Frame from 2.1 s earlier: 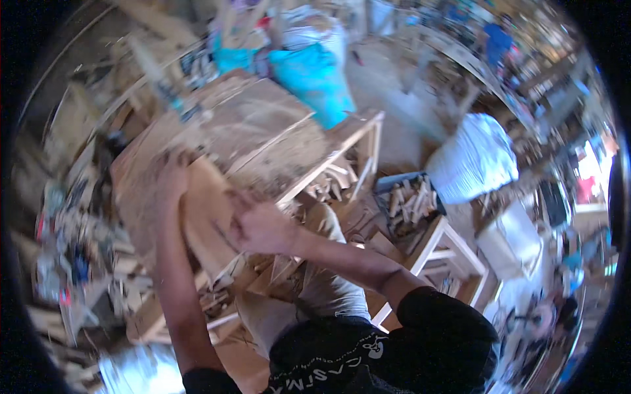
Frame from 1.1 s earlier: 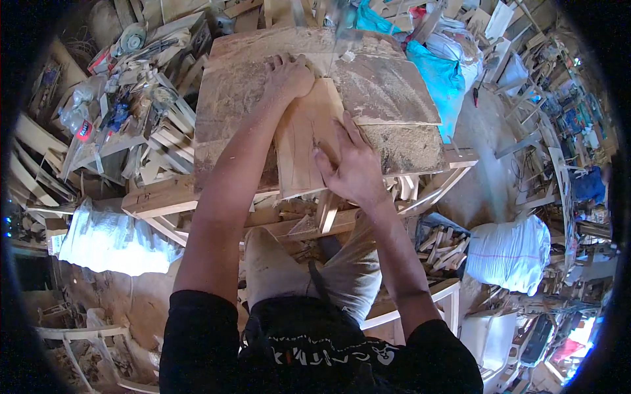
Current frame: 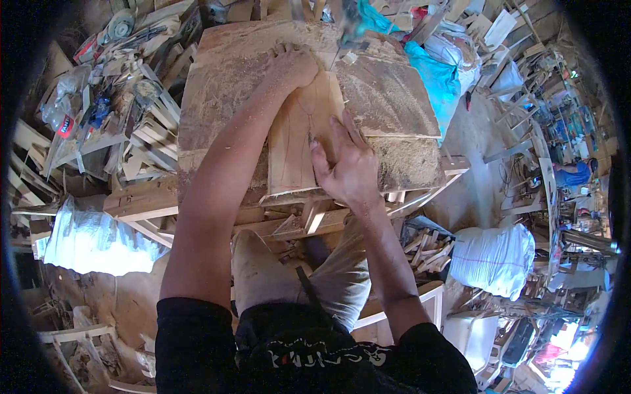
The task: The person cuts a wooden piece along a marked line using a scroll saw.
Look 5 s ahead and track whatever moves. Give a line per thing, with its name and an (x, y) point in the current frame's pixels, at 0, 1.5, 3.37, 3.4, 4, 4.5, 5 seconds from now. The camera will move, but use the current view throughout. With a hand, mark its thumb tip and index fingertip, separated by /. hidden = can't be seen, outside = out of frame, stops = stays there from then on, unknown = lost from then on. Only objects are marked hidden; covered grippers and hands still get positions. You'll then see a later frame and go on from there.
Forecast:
wooden board with a dark streak: (304, 131) (318, 133) (322, 131) (322, 130) (322, 128) (322, 124) (323, 122)
right hand: (320, 145)/(338, 118) (340, 141)/(351, 115) (352, 131)/(356, 111) (353, 131)/(356, 110) (353, 129)/(356, 109) (351, 126)/(355, 107) (352, 124)/(355, 105)

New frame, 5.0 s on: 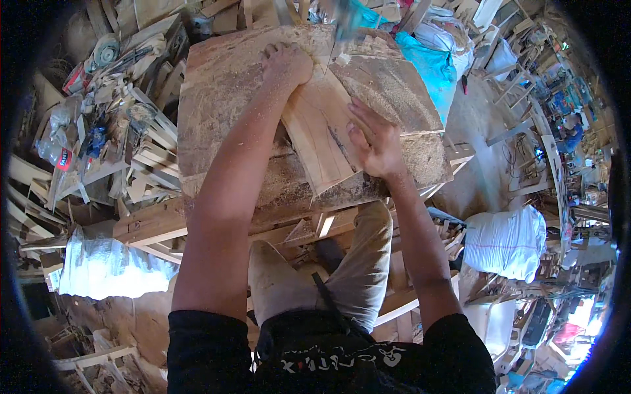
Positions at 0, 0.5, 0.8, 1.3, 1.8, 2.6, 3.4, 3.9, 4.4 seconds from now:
wooden board with a dark streak: (321, 128) (317, 125) (315, 123) (311, 122) (324, 123) (317, 120) (316, 117) (319, 114) (308, 110)
left hand: (301, 61)/(290, 49) (297, 60)/(287, 49) (294, 57)/(283, 46) (290, 58)/(283, 49) (303, 56)/(295, 45) (295, 54)/(286, 41) (299, 55)/(289, 43) (300, 49)/(291, 39) (287, 51)/(282, 42)
right hand: (351, 128)/(352, 108) (349, 126)/(350, 106) (346, 125)/(347, 104) (343, 120)/(343, 98) (355, 121)/(356, 101) (349, 116)/(347, 95) (348, 114)/(349, 93) (352, 109)/(350, 89) (342, 105)/(339, 84)

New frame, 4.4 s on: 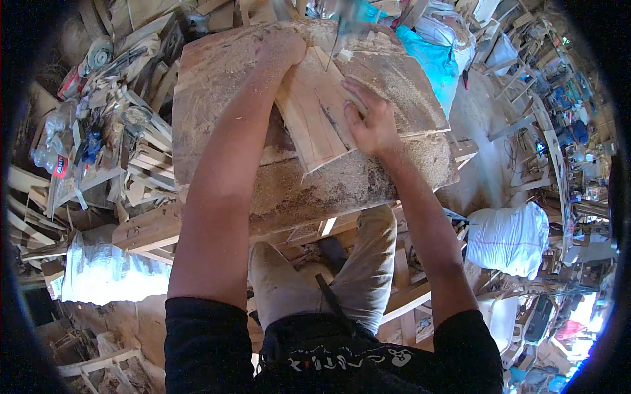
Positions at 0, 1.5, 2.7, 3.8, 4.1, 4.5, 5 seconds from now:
wooden board with a dark streak: (314, 110) (299, 98) (308, 95) (303, 81) (306, 81) (310, 79) (307, 75)
left hand: (293, 49)/(287, 40) (279, 38)/(273, 28) (297, 41)/(294, 37) (326, 108)/(291, 72) (341, 129)/(300, 72) (343, 129)/(300, 69) (333, 124)/(298, 66)
right hand: (350, 106)/(348, 84) (335, 94)/(337, 72) (343, 96)/(348, 76) (347, 68)/(341, 57) (334, 62)/(333, 51) (338, 58)/(336, 48) (333, 57)/(332, 49)

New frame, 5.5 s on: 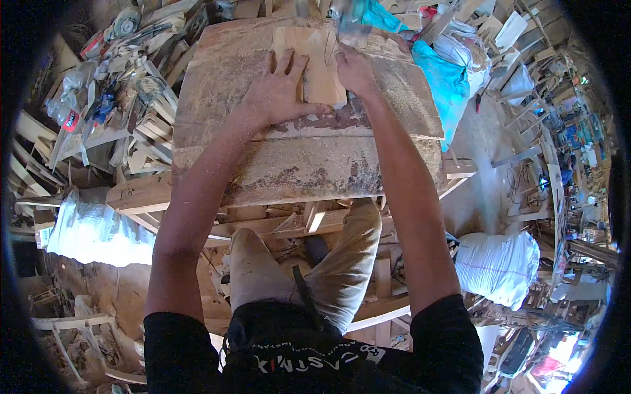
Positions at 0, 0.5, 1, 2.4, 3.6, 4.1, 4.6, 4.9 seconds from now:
wooden board with a dark streak: (308, 65) (307, 63) (309, 61) (308, 58) (303, 53) (310, 52) (309, 50) (304, 50)
left hand: (323, 112)/(300, 54) (321, 110)/(302, 51) (320, 108)/(304, 51) (314, 100)/(303, 45) (311, 95)/(302, 42) (316, 94)/(306, 41) (312, 90)/(306, 37) (310, 91)/(303, 38)
right hand: (337, 52)/(339, 47) (336, 52)/(338, 49) (338, 50)/(341, 46) (331, 45)/(339, 49) (322, 44)/(335, 51) (331, 40)/(343, 41) (322, 45)/(339, 47) (323, 39)/(331, 41)

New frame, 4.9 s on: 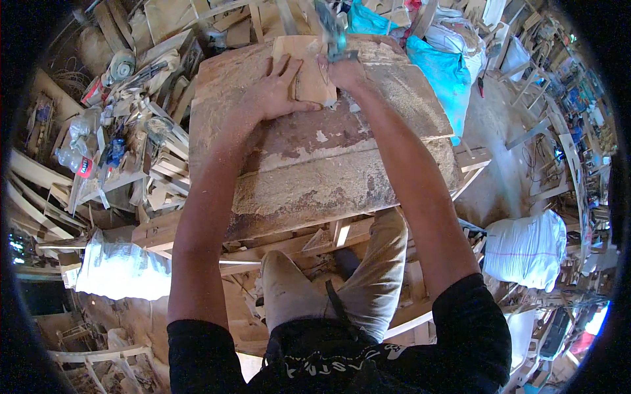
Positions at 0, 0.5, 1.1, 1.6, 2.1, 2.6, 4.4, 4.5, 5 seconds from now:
wooden board with a dark streak: (302, 70) (301, 68) (305, 65) (312, 64) (285, 74) (316, 72) (307, 56) (297, 61) (258, 65)
right hand: (317, 56)/(326, 56) (317, 65)/(329, 59) (323, 61)/(326, 52) (322, 61)/(331, 59) (298, 60)/(303, 59) (330, 65)/(332, 66) (316, 45)/(327, 45) (307, 55)/(317, 47) (352, 71)/(359, 65)

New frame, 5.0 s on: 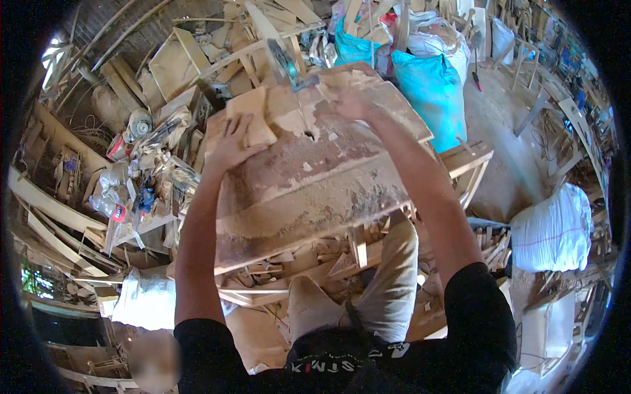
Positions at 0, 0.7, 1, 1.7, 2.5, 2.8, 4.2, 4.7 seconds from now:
wooden board with a dark streak: (248, 118) (243, 173) (251, 199) (248, 197) (253, 203) (259, 202) (372, 209) (359, 274)
narrow curved wooden piece: (337, 96) (459, 218) (426, 304) hidden hidden hidden hidden hidden
left hand: (264, 148)/(251, 114) (255, 202)/(241, 168) (240, 223)/(232, 196) (221, 215)/(206, 200) (231, 218)/(221, 206) (230, 220)/(223, 209) (298, 278)/(280, 257) (345, 273)/(338, 265)
right hand: (328, 105)/(336, 97) (478, 218)/(458, 207) (434, 299)/(427, 298) (422, 235)/(422, 232) (335, 113)/(338, 108) (345, 82)/(345, 78) (396, 253)/(405, 227) (434, 220)/(395, 215)

